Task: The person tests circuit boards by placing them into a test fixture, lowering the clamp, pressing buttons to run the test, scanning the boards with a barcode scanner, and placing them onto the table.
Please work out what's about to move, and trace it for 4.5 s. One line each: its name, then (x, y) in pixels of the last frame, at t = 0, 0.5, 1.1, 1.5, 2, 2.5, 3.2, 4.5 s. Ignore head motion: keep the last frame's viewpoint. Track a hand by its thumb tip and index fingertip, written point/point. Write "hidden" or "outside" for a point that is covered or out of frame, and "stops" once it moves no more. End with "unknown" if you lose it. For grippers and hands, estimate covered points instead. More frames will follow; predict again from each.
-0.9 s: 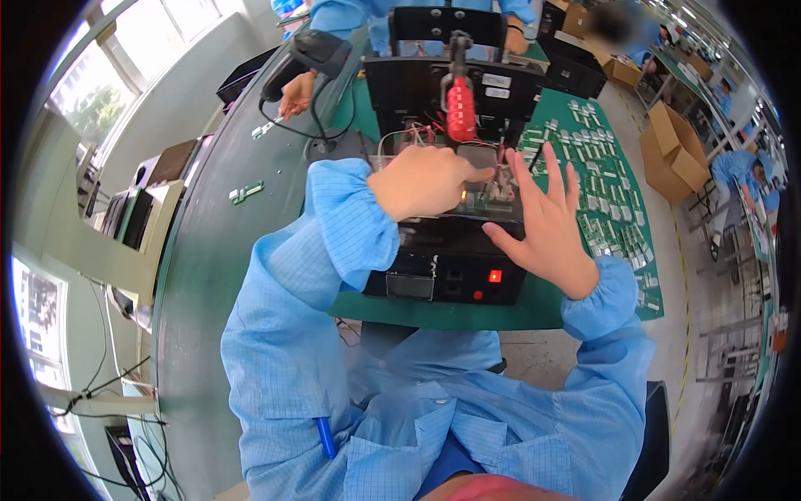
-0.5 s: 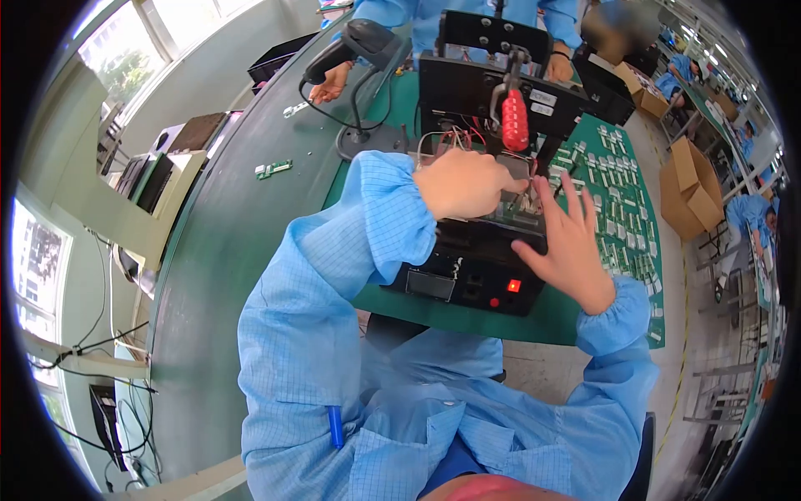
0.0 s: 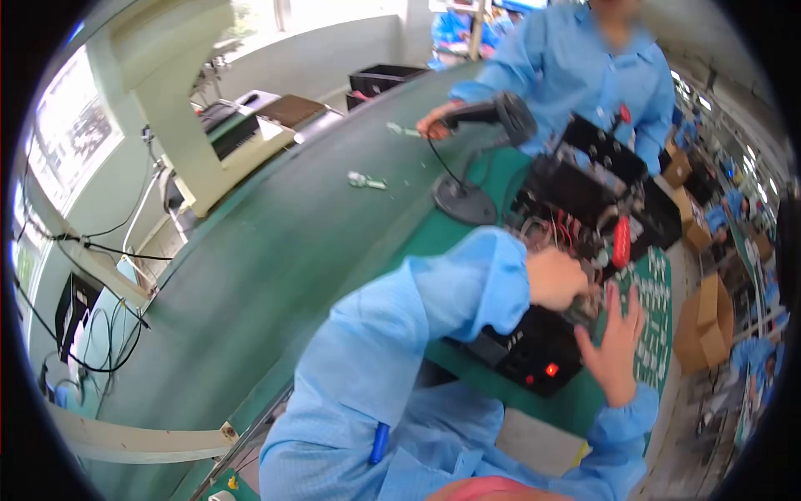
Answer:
left hand: (565, 293)/(591, 292) (568, 292)/(593, 291) (579, 297)/(606, 286) (582, 338)/(600, 306) (590, 342)/(607, 314) stops
right hand: (578, 337)/(608, 287) (581, 332)/(609, 286) (606, 313)/(626, 279) (595, 294)/(598, 285) (588, 294)/(595, 290) stops

